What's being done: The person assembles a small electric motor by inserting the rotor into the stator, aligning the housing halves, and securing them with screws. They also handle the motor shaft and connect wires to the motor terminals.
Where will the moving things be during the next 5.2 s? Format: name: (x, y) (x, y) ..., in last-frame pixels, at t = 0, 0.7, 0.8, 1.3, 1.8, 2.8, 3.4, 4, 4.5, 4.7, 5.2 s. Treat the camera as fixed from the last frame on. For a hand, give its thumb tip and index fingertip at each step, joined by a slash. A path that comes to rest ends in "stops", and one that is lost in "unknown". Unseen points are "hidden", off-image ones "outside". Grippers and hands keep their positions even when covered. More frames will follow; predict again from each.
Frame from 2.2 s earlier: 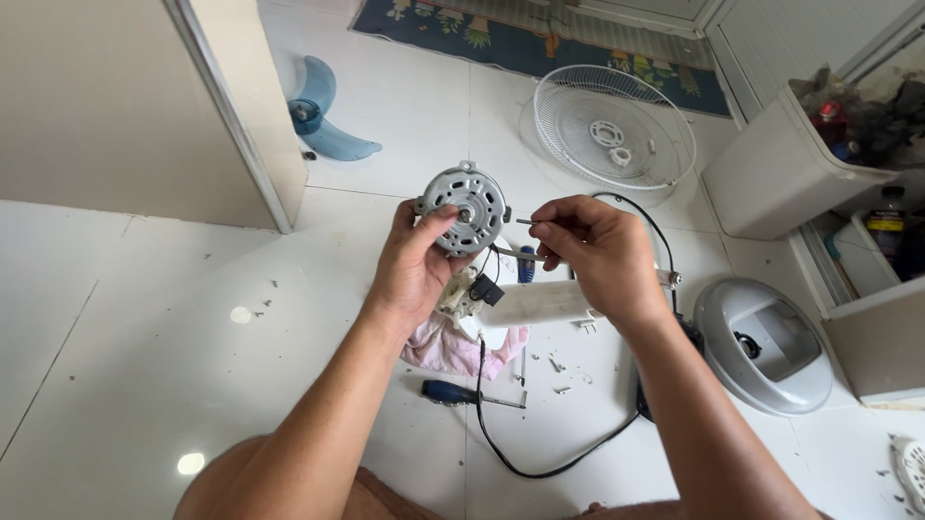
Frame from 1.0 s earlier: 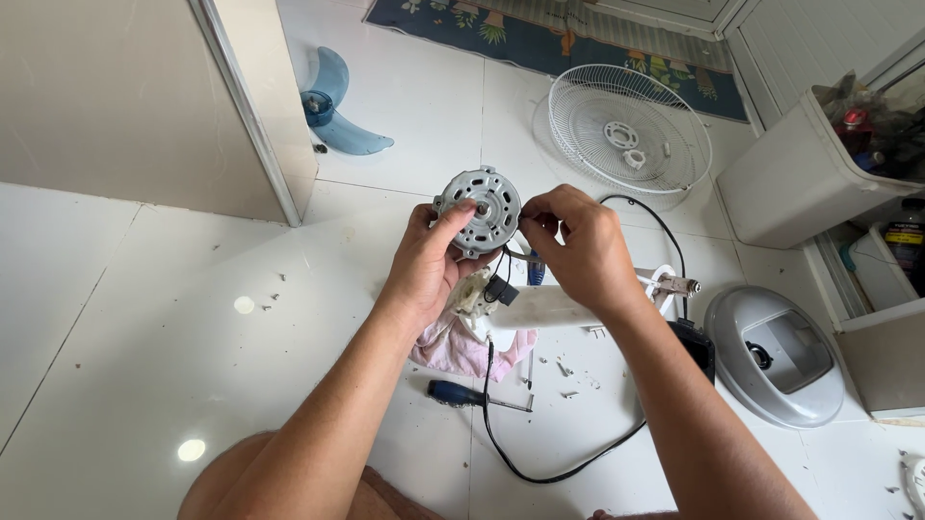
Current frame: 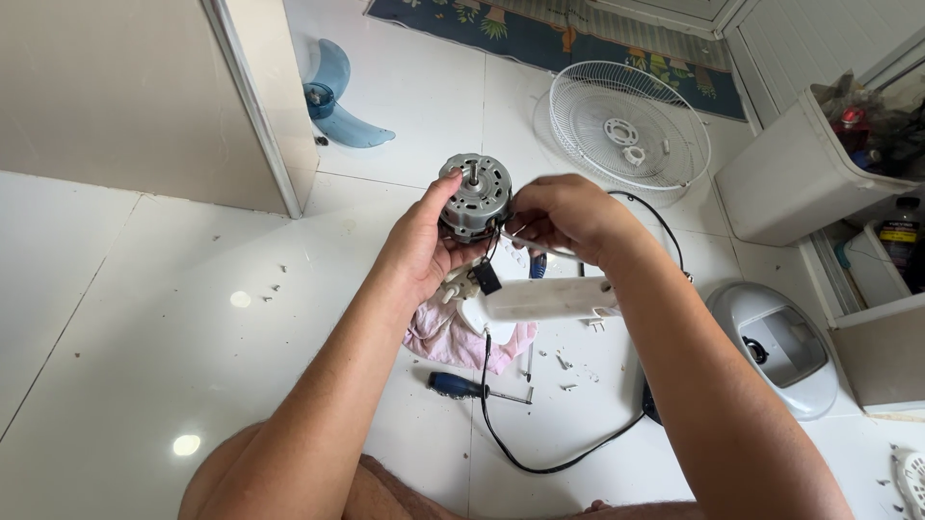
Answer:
silver electric fan motor: (473, 196) (470, 193) (473, 196) (485, 197) (483, 197) (506, 210) (505, 216) (503, 214) (483, 187) (484, 191) (497, 200)
small metal screw: (568, 387) hidden hidden hidden hidden (535, 180) (541, 194) hidden hidden hidden hidden
small metal screw: (564, 363) (564, 363) (564, 363) (564, 363) (564, 363) (564, 363) (564, 363) (564, 363) (564, 363) (555, 345) (528, 288)
left hand: (451, 173)/(477, 194) (448, 186)/(453, 183) (452, 189)/(445, 185) (465, 196)/(452, 188) (466, 198)/(453, 185) (502, 222)/(478, 187) (508, 239)/(482, 188) (501, 223)/(475, 192) (475, 204)/(449, 183) (477, 206)/(450, 182) (496, 216)/(464, 178)
right hand: (518, 200)/(512, 210) (569, 396)/(564, 381) (564, 393)/(561, 380) (571, 377)/(565, 372) (553, 379)/(551, 373) (545, 190)/(548, 184) (549, 201)/(544, 183) (529, 175)/(524, 181) (571, 364)/(569, 362) (565, 368)/(568, 361) (562, 346)/(551, 328)

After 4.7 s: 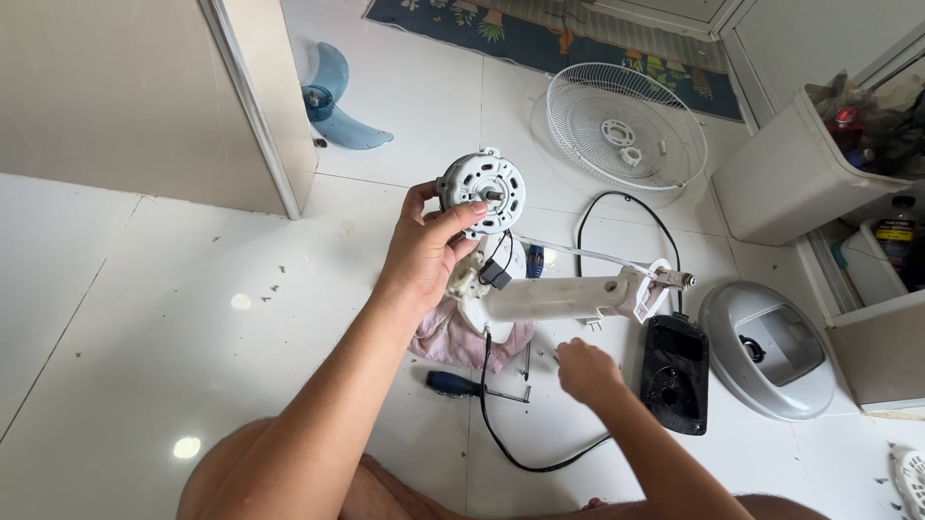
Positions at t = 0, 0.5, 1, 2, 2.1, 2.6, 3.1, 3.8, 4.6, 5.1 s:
silver electric fan motor: (483, 192) (496, 202) (475, 201) (473, 201) (470, 204) (475, 205) (475, 202) (483, 203) (472, 202) (454, 190)
small metal screw: (549, 340) (521, 277) (486, 199) (484, 199) (480, 204) (486, 208) (491, 203) hidden hidden hidden
left hand: (475, 207)/(449, 184) (494, 217)/(463, 180) (512, 228)/(459, 178) (499, 237)/(458, 175) (494, 238)/(457, 180) (486, 238)/(456, 168) (486, 236)/(452, 168) (490, 239)/(457, 168) (461, 198)/(450, 197) (437, 192)/(441, 189)
right hand: (565, 368)/(567, 362) (561, 346)/(550, 328) (499, 198)/(496, 188) (495, 204)/(501, 191) (493, 210)/(495, 199) (496, 213)/(501, 202) (500, 215)/(504, 203) (523, 188)/(528, 180) (582, 371)/(584, 371) (578, 378)/(583, 373)

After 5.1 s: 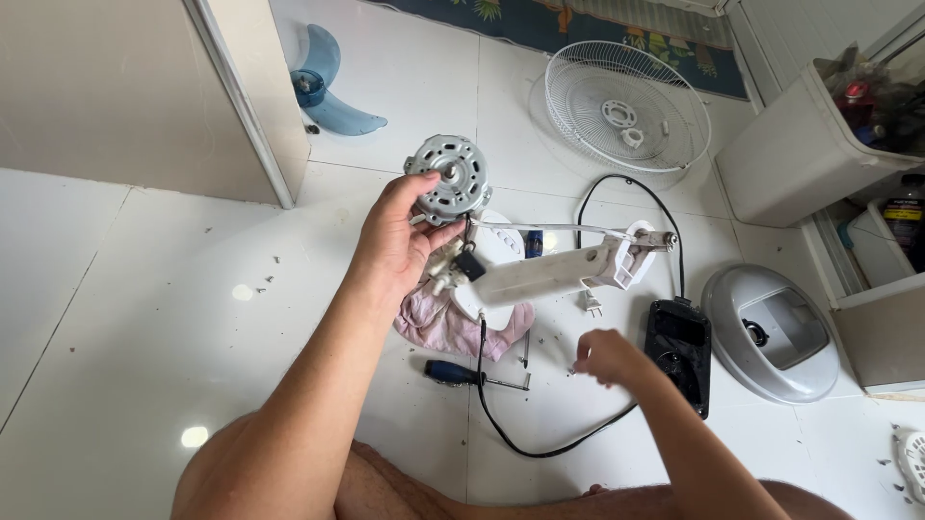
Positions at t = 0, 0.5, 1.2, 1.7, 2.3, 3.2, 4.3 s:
silver electric fan motor: (448, 176) (433, 183) (454, 191) (451, 187) (463, 185) (485, 205) (478, 204)
small metal screw: (571, 373) hidden hidden (501, 201) (506, 189) (514, 172) hidden
left hand: (430, 179)/(435, 175) (403, 172)/(427, 164) (389, 150)/(459, 159) (384, 149)/(458, 161) (425, 165)/(438, 162) (500, 239)/(489, 160) (487, 234)/(481, 166)
right hand: (579, 366)/(584, 362) (599, 346)/(600, 339) (688, 237)/(685, 227) (507, 202)/(503, 200) (516, 179)/(509, 177) (523, 173)/(522, 164) (554, 194)/(541, 185)

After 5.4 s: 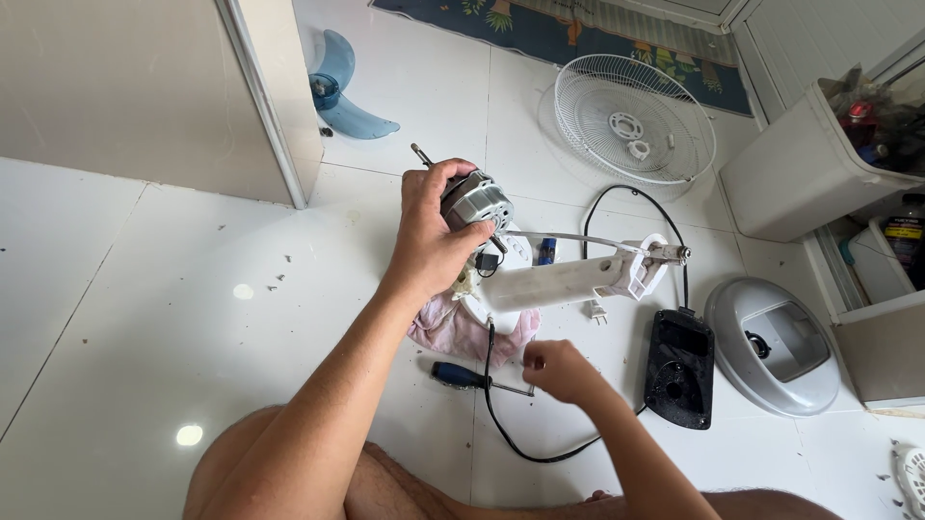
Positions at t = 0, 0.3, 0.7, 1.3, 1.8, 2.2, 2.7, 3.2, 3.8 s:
silver electric fan motor: (476, 207) (476, 203) (491, 212) (488, 215) (491, 216) (489, 218) (491, 220) (482, 205) (463, 202)
small metal screw: hidden (533, 341) (523, 206) (511, 205) (512, 206) hidden hidden hidden hidden
left hand: (488, 228)/(470, 168) (488, 227)/(472, 169) (501, 236)/(492, 176) (505, 241)/(495, 179) (499, 245)/(498, 181) (497, 249)/(493, 185) (498, 254)/(492, 187) (499, 228)/(473, 170) (479, 213)/(448, 166)
right hand: (529, 376)/(532, 374) (533, 334)/(535, 334) (531, 219)/(531, 207) (519, 209)/(523, 203) (518, 210)/(519, 184) (511, 210)/(506, 192) (511, 212)/(506, 195) (549, 266)/(547, 265) (466, 379)/(440, 329)

